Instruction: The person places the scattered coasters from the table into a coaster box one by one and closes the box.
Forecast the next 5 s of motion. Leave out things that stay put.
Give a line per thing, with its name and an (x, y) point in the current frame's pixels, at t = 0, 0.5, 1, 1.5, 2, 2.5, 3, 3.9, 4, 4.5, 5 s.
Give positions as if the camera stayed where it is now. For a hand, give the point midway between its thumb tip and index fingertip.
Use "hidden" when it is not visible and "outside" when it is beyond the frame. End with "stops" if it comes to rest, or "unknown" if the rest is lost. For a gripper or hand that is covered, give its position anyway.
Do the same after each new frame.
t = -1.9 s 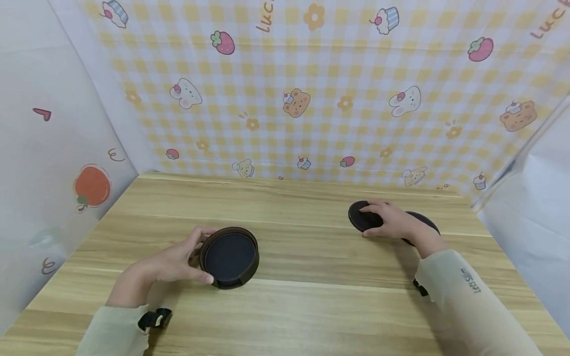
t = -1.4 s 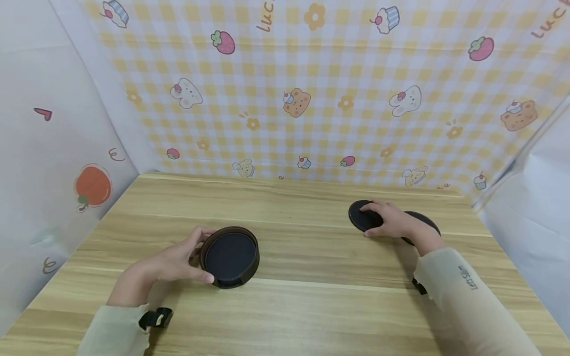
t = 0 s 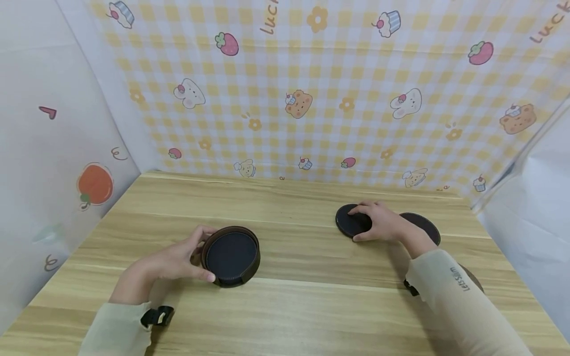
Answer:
black round coaster: (354, 221) (340, 221) (322, 222) (302, 228) (283, 231) (261, 236) (239, 246) (228, 252) (228, 252) (228, 253) (232, 254)
right hand: (349, 227) (335, 227) (317, 230) (297, 238) (278, 241) (255, 247) (233, 257) (221, 263) (221, 263) (223, 262) (245, 253)

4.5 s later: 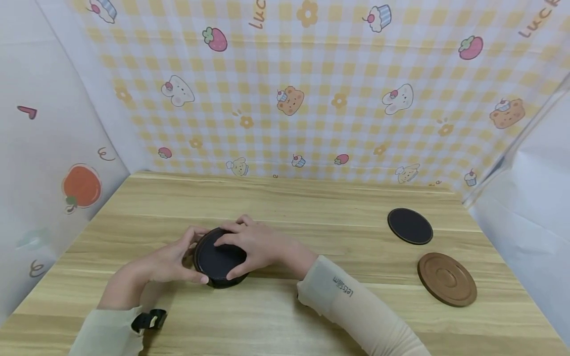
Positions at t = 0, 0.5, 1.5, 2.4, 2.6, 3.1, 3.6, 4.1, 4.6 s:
right hand: (215, 263) (238, 253) (323, 234) (390, 222) (397, 222) (405, 228) stops

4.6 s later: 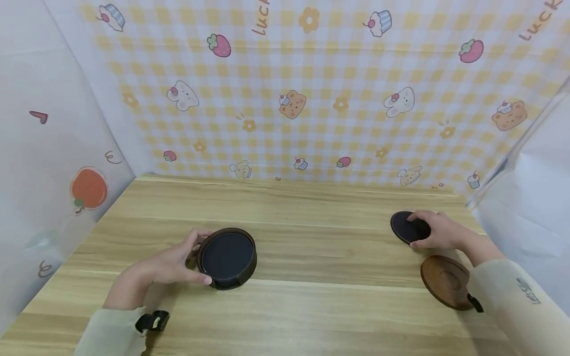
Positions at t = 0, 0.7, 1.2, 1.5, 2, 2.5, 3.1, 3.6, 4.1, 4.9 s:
black round coaster: (411, 228) (410, 226) (395, 225) (387, 225) (374, 224) (355, 224) (327, 226) (299, 231) (271, 239) (229, 250)
right hand: (407, 234) (405, 233) (391, 232) (383, 232) (370, 230) (353, 230) (323, 235) (295, 240) (268, 249) (226, 260)

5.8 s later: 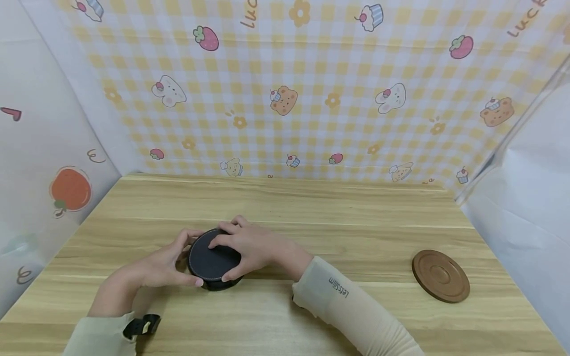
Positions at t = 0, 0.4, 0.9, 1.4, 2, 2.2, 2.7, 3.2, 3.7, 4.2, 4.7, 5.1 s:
brown round wooden lid: (441, 276) (441, 276) (441, 276) (441, 276) (441, 276) (441, 276) (442, 277) (445, 278) (441, 278) (436, 275) (426, 272) (408, 266)
right hand: (210, 266) (214, 263) (246, 256) (322, 248) (397, 259) (415, 269) (440, 293) (438, 290) (435, 288) (434, 287) (423, 282) (409, 275)

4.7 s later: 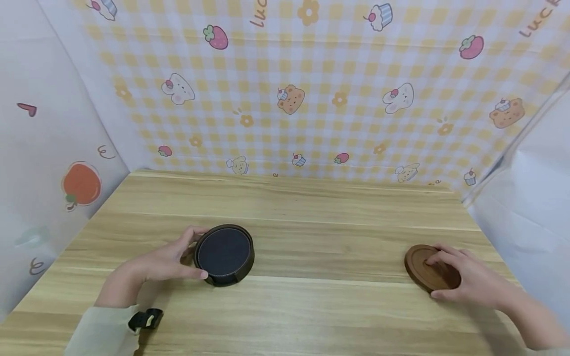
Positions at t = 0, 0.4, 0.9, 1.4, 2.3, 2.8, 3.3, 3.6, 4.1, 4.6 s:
brown round wooden lid: (433, 270) (418, 263) (396, 255) (371, 247) (331, 238) (305, 240) (271, 238) (249, 241) (225, 245) (220, 249)
right hand: (429, 283) (414, 276) (392, 268) (367, 260) (327, 252) (301, 255) (268, 253) (247, 256) (223, 261) (218, 264)

